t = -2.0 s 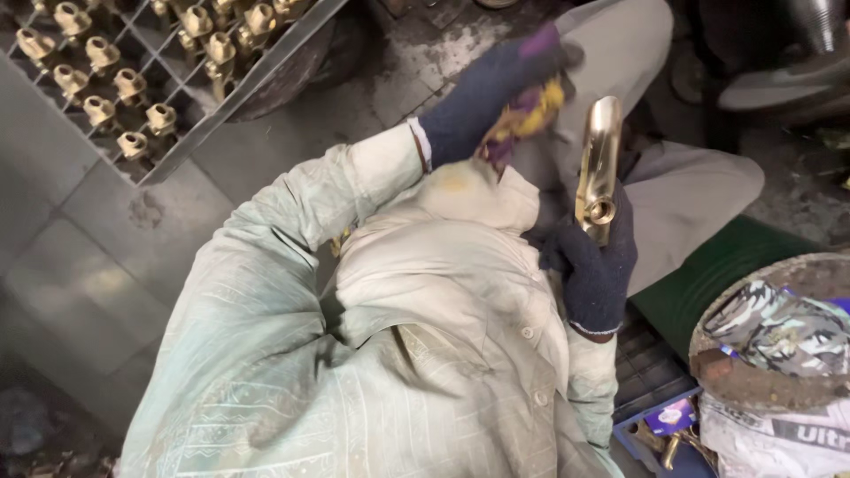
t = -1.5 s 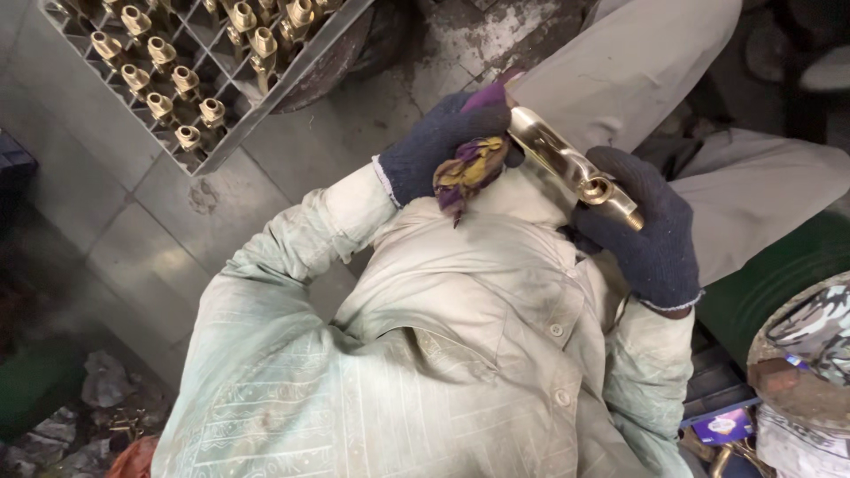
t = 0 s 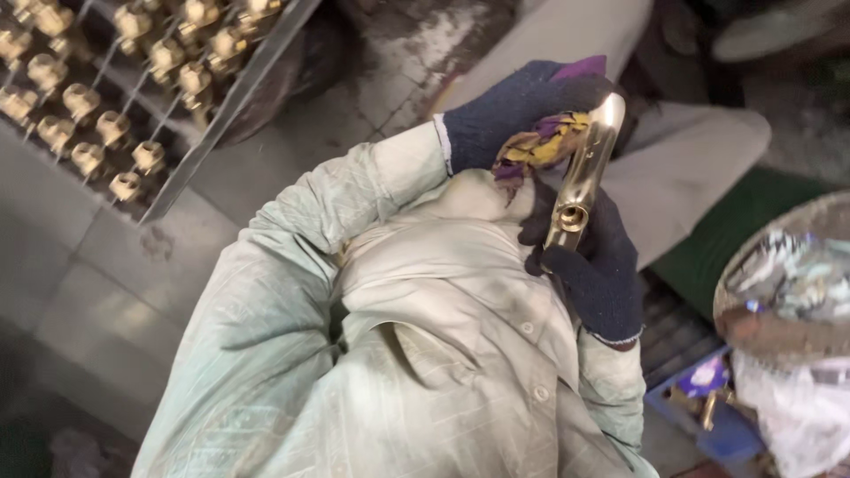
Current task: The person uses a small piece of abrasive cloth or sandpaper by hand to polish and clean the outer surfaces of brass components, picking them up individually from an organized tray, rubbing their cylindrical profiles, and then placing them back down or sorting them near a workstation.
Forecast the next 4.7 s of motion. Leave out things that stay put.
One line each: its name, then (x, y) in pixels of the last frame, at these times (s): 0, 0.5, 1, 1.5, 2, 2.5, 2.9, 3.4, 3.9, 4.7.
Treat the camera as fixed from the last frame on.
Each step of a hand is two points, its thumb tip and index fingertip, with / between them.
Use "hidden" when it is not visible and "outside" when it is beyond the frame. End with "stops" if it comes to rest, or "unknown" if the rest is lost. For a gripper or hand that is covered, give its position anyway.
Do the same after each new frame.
brass tap body: (586, 173) (594, 194) (600, 204) (621, 236) (610, 229) (673, 129) (707, 93) (709, 92) (690, 92) (696, 95)
purple and yellow cloth: (545, 135) (550, 149) (551, 151) (563, 183) (545, 193) (602, 106) (639, 72) (643, 73) (629, 68) (627, 75)
left hand: (564, 127)/(594, 100) (585, 132)/(616, 117) (579, 157)/(611, 130) (593, 176)/(608, 169) (567, 182)/(593, 166) (635, 91)/(641, 80) (677, 46)/(661, 50) (680, 43)/(663, 46) (666, 40)/(649, 49) (674, 40)/(655, 53)
right hand: (545, 253)/(564, 180) (559, 261)/(572, 200) (575, 278)/(593, 204) (597, 276)/(660, 239) (596, 252)/(640, 247) (680, 153)/(703, 139) (708, 116)/(725, 98) (714, 112)/(726, 97) (699, 113)/(710, 103) (702, 112)/(727, 97)

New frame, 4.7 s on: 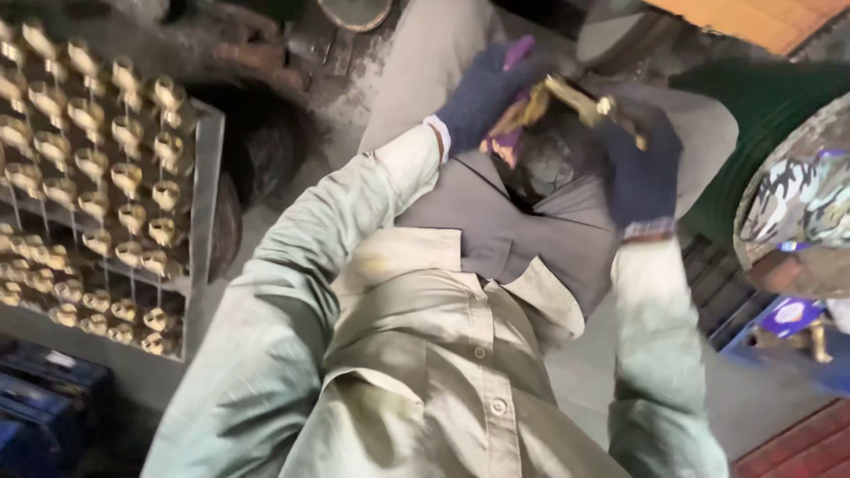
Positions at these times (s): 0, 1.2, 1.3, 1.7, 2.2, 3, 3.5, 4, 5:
brass tap body: (587, 109) (519, 256) (507, 258) (499, 257) (502, 265) (521, 251) (537, 167) (565, 77) (573, 94)
purple and yellow cloth: (515, 109) (473, 250) (466, 250) (460, 251) (466, 250) (477, 244) (495, 174) (527, 92) (541, 101)
left hand: (542, 65)/(538, 74) (485, 244)/(512, 215) (487, 249)/(511, 215) (480, 248)/(506, 208) (486, 245)/(510, 204) (503, 235)/(525, 206) (512, 143)/(536, 143) (546, 36)/(575, 68) (556, 62)/(574, 76)
right hand: (597, 127)/(615, 105) (471, 328)/(500, 259) (460, 334)/(489, 260) (453, 334)/(479, 256) (455, 343)/(475, 258) (464, 334)/(478, 249) (505, 217)/(506, 182) (559, 87)/(547, 100) (567, 98)/(563, 114)

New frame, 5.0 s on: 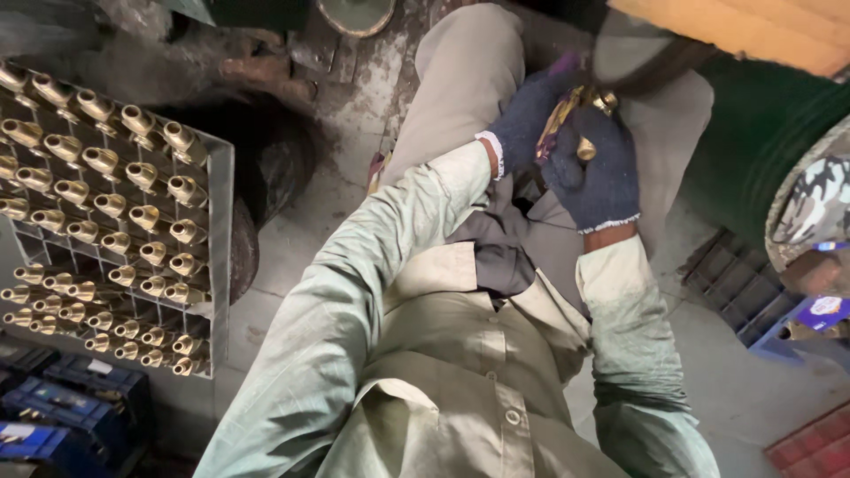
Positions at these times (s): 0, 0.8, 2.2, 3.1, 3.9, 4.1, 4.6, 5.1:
brass tap body: (592, 106) (541, 306) (500, 295) (486, 293) (463, 276) (445, 275) (438, 282) (444, 271)
purple and yellow cloth: (558, 113) (486, 316) (438, 297) (417, 319) (405, 292) (402, 281) (423, 246) (393, 252)
left hand: (573, 71)/(593, 85) (515, 307)/(545, 272) (451, 274)/(463, 252) (432, 298)/(444, 279) (410, 272)/(428, 247) (398, 256)/(416, 228) (423, 226)/(435, 204) (354, 223)/(386, 194)
right hand: (586, 111)/(583, 129) (485, 381)/(517, 308) (513, 371)/(513, 292) (541, 319)/(524, 285) (487, 339)/(467, 279) (463, 342)/(453, 293) (449, 342)/(440, 297) (454, 331)/(449, 282)

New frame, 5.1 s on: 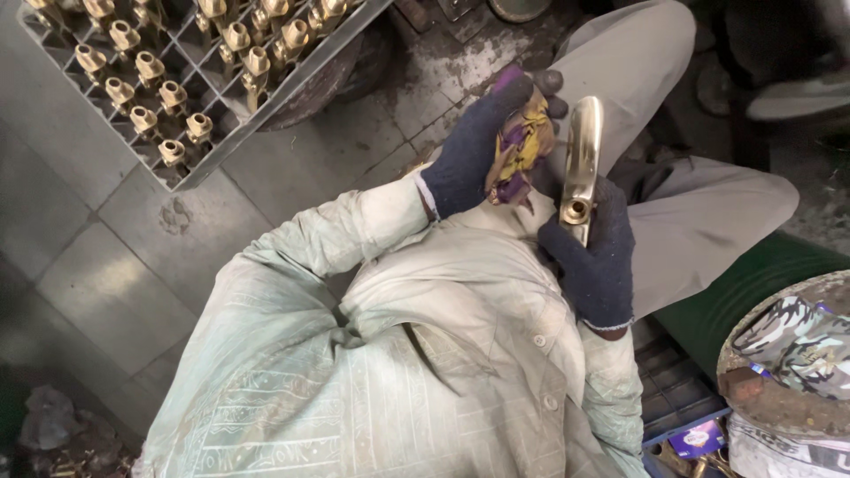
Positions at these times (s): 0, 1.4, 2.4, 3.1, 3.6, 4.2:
brass tap body: (582, 169) (625, 195) (567, 138) (581, 184) (574, 108) (558, 254)
purple and yellow cloth: (521, 143) hidden (531, 176) (547, 186) (536, 139) (514, 233)
left hand: (521, 91)/(554, 91) (622, 44)/(625, 49) (576, 140)/(586, 131) (596, 196)/(602, 178) (572, 92)/(583, 91) (551, 246)/(605, 226)
right hand: (550, 227)/(571, 185) (586, 250)/(611, 200) (549, 184)/(597, 128) (617, 145)/(612, 161) (563, 219)/(614, 145) (584, 203)/(599, 185)

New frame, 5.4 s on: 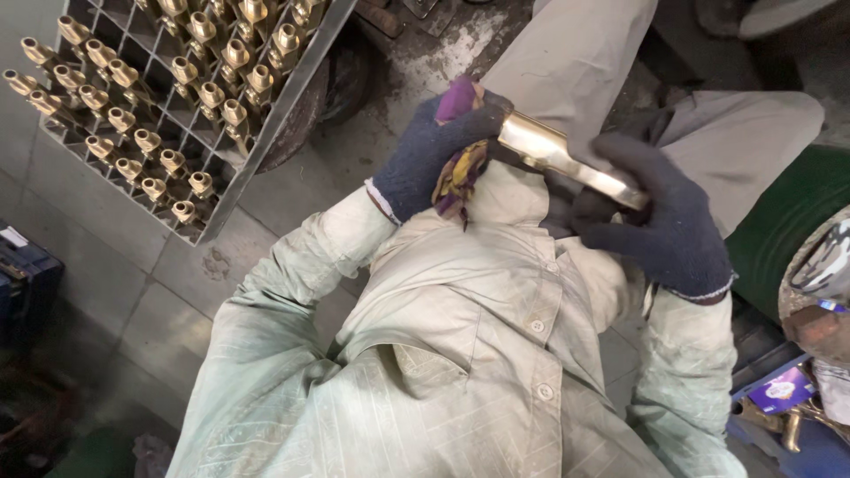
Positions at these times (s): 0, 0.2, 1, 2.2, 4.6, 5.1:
brass tap body: (564, 159) (599, 131) (594, 146) hidden hidden hidden
purple and yellow cloth: (460, 162) (484, 165) (493, 180) hidden hidden hidden
left hand: (491, 117)/(500, 112) (518, 118)/(521, 111) (521, 138)/(526, 127) (206, 97)/(181, 64) unknown
right hand: (587, 237)/(604, 145) (656, 179)/(732, 110) (729, 111)/(831, 91) (622, 151)/(618, 122) (602, 129)/(603, 102) (624, 112)/(586, 84)

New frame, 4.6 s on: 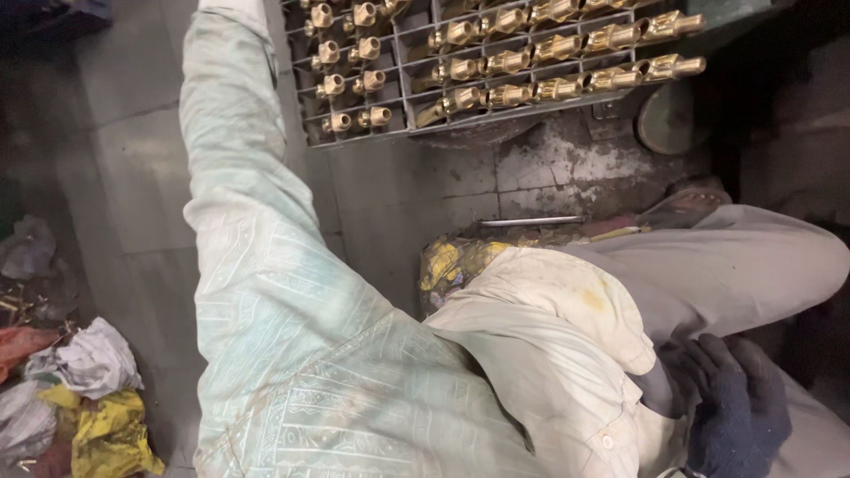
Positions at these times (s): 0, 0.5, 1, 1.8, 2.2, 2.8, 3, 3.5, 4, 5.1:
purple and yellow cloth: hidden hidden (705, 389) (695, 271) (721, 364) (690, 371) (706, 384) (699, 375) stops
brass tap body: hidden hidden (713, 464) (713, 447) (700, 445) (698, 464) (716, 477) (717, 470) (694, 458) (701, 450)
right hand: (724, 365)/(734, 343) (792, 396)/(763, 341) outside/(705, 464) (688, 473)/outside (677, 466)/outside (685, 475)/outside outside (709, 477)/outside (694, 476)/outside outside/(693, 461)

